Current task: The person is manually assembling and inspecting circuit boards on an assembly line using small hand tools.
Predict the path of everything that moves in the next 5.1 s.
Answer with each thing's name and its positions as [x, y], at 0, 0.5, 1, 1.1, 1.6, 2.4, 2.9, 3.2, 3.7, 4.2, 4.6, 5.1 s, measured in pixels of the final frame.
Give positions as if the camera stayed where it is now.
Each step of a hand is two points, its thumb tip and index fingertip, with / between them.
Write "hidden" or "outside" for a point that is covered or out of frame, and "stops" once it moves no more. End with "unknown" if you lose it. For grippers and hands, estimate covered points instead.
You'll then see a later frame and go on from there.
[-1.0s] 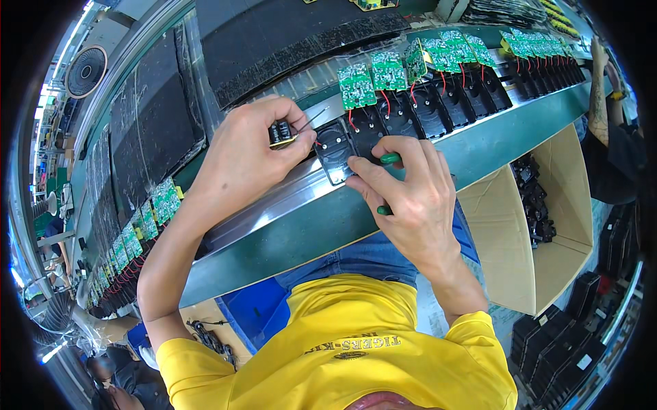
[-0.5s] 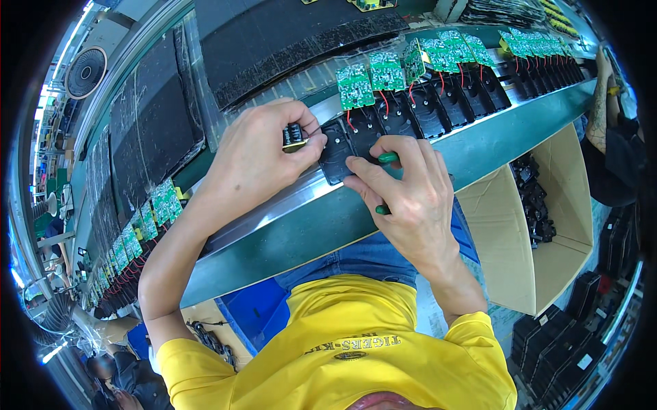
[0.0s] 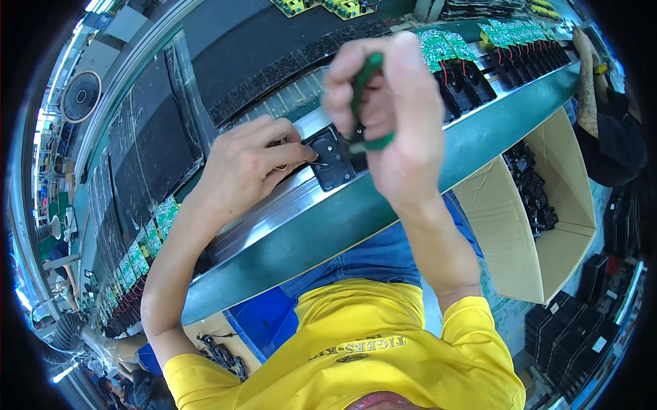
green-handled pliers: [363, 113] [313, 108] [336, 114] [341, 110] [384, 185] [381, 185] [380, 183] [388, 164] [346, 107] [349, 112] [382, 135] [418, 164]
small circuit board with wires: hidden hidden hidden hidden [288, 160] [292, 155] [313, 155] hidden hidden hidden hidden hidden
black plastic housing: [331, 160] [331, 160] [331, 160] [331, 160] [330, 161] [331, 162] [335, 165] [337, 161] [337, 161] [337, 161] [347, 158] [332, 165]
left hand: [296, 160]/[303, 157] [298, 160]/[303, 158] [293, 160]/[299, 159] [291, 156]/[296, 156] [305, 154]/[303, 149] [309, 150]/[308, 147] [318, 146]/[317, 143] [313, 153]/[310, 152] [334, 150]/[328, 145] [344, 132]/[338, 130] [342, 137]/[338, 122] [359, 80]/[351, 45]
right hand: [373, 59]/[324, 67] [325, 61]/[292, 88] [301, 78]/[288, 104] [306, 76]/[293, 97] [357, 183]/[354, 171] [356, 182]/[352, 172] [357, 182]/[350, 167] [330, 164]/[320, 129] [359, 54]/[327, 66] [364, 65]/[358, 88] [370, 179]/[360, 166] [375, 167]/[377, 145]

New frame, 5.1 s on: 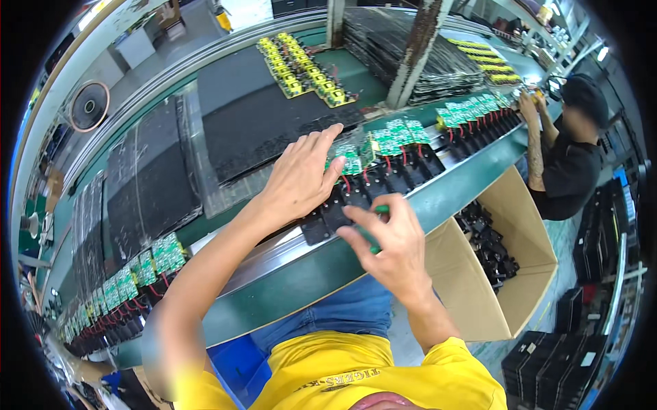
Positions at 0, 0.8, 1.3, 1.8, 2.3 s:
green-handled pliers: [380, 225] [382, 196] [383, 180] [366, 224] [345, 275]
small circuit board with wires: hidden [285, 177] [219, 219] hidden hidden
row of green circuit boards wired to black housings: [382, 167] [384, 166] [304, 204] [257, 218] [257, 218]
left hand: [339, 161]/[335, 131] [380, 170]/[360, 134] [297, 225]/[287, 183] [329, 270]/[292, 210] [357, 283]/[339, 229]
right hand: [347, 228]/[349, 211] [419, 149]/[434, 129] [356, 187]/[364, 164] [312, 222]/[335, 162] [487, 102]/[489, 102]

